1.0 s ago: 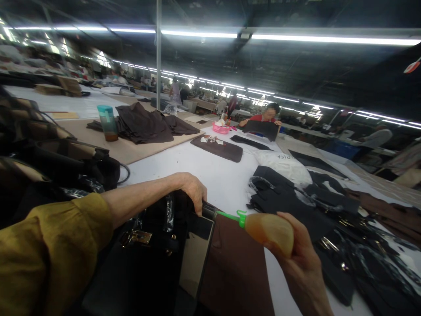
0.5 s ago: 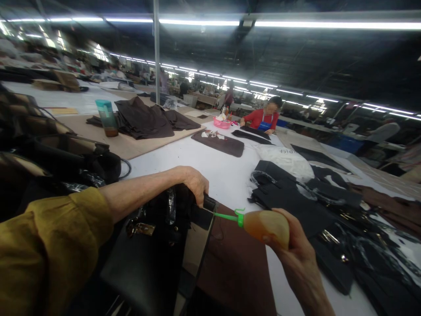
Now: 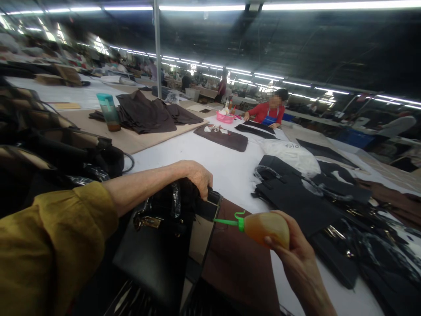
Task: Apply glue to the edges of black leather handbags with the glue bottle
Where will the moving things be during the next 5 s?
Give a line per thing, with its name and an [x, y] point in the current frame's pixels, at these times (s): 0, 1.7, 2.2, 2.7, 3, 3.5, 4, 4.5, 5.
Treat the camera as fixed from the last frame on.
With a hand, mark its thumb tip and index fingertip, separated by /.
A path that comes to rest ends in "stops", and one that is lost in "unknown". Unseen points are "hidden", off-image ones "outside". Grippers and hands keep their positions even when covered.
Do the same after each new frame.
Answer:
glue bottle with green nozzle: [266, 229] [268, 255] [257, 233] [248, 220] [245, 224] [244, 231] [246, 226] [243, 234] [241, 236]
black leather handbag: [168, 243] [184, 212] [189, 194] [191, 194] [189, 198] [180, 211] [180, 212] [169, 226] [168, 233]
left hand: [205, 203]/[204, 201] [212, 178]/[213, 176] [212, 184]/[216, 177] [213, 193]/[212, 189] [210, 195]/[210, 188] [204, 196]/[206, 192] [199, 194]/[204, 194] [193, 206]/[200, 204] [190, 213]/[199, 210]
right hand: [266, 233]/[273, 215] [272, 255]/[269, 239] [261, 231]/[263, 222] [247, 222]/[254, 211] [247, 224]/[251, 215] [245, 228]/[248, 222] [246, 224]/[251, 218] [244, 229]/[245, 227] [242, 232]/[244, 229]

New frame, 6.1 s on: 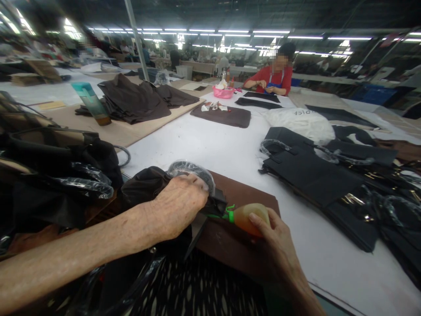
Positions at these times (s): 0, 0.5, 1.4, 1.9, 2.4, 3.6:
glue bottle with green nozzle: [251, 219] [251, 226] [255, 248] [252, 258] [253, 252] [249, 229]
left hand: [188, 204]/[198, 204] [188, 205]/[197, 206] [192, 199]/[194, 204] [193, 198]/[194, 202] [193, 197]/[196, 201] [195, 192]/[197, 194]
right hand: [253, 213]/[253, 212] [253, 219]/[251, 218] [256, 238]/[252, 235] [253, 249]/[246, 245] [255, 242]/[246, 241] [250, 227]/[260, 218]

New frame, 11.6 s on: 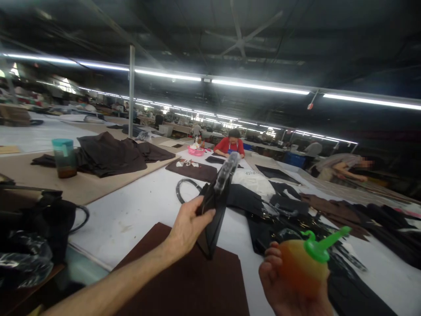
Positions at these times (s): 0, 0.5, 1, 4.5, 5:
glue bottle with green nozzle: [303, 266] [274, 240] [233, 214] hidden hidden
black leather handbag: [214, 211] [210, 296] [177, 292] [146, 260] [143, 270]
left hand: [213, 214]/[211, 218] outside/[179, 309] unknown
right hand: [327, 264]/[279, 244] [294, 235]/[262, 225] [248, 205]/[229, 205] unknown

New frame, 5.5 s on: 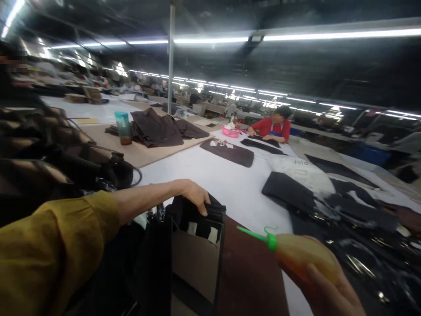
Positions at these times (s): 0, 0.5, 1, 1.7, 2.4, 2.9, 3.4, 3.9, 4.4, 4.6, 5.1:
glue bottle with green nozzle: [303, 257] [285, 241] [281, 242] [274, 247] [273, 250] [269, 254] [271, 252] [269, 256] [267, 276] [267, 287] [265, 311]
black leather handbag: [181, 255] [181, 262] [179, 267] [180, 260] [175, 266] [174, 266] [176, 265] [174, 263] [176, 261] stops
left hand: [205, 217]/[207, 219] [206, 224]/[206, 225] [203, 226]/[203, 224] [202, 225]/[203, 225] [202, 226]/[204, 225] [199, 230]/[205, 225] [199, 231]/[204, 227] stops
right hand: [315, 265]/[311, 244] [285, 245]/[295, 223] [280, 244]/[291, 225] [274, 252]/[284, 231] [273, 251]/[281, 234] [270, 254]/[276, 239] [271, 250]/[279, 236] [267, 254]/[274, 240] [264, 276]/[274, 255] [264, 287]/[273, 265] [263, 312]/[270, 287]

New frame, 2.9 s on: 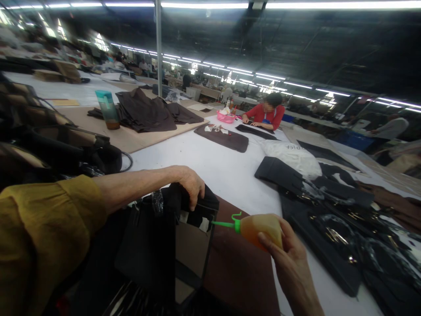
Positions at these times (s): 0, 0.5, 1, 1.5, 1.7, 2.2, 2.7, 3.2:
glue bottle with green nozzle: [260, 231] [261, 228] [260, 232] [257, 249] [256, 259] [253, 278] [262, 244] [282, 257]
black leather handbag: [168, 246] [170, 245] [168, 243] [169, 241] [170, 240] [172, 240] [171, 241] [171, 229]
left hand: [192, 212]/[199, 207] [192, 213]/[198, 209] [191, 213]/[197, 210] [192, 214]/[198, 210] [191, 214]/[199, 209] [192, 214]/[197, 211] [192, 215]/[198, 211] [191, 201]/[197, 195]
right hand: [261, 231]/[267, 217] [262, 227]/[269, 215] [258, 231]/[265, 218] [255, 249]/[264, 231] [253, 259]/[262, 239] [252, 279]/[259, 258] [261, 247]/[271, 230] [283, 257]/[283, 236]

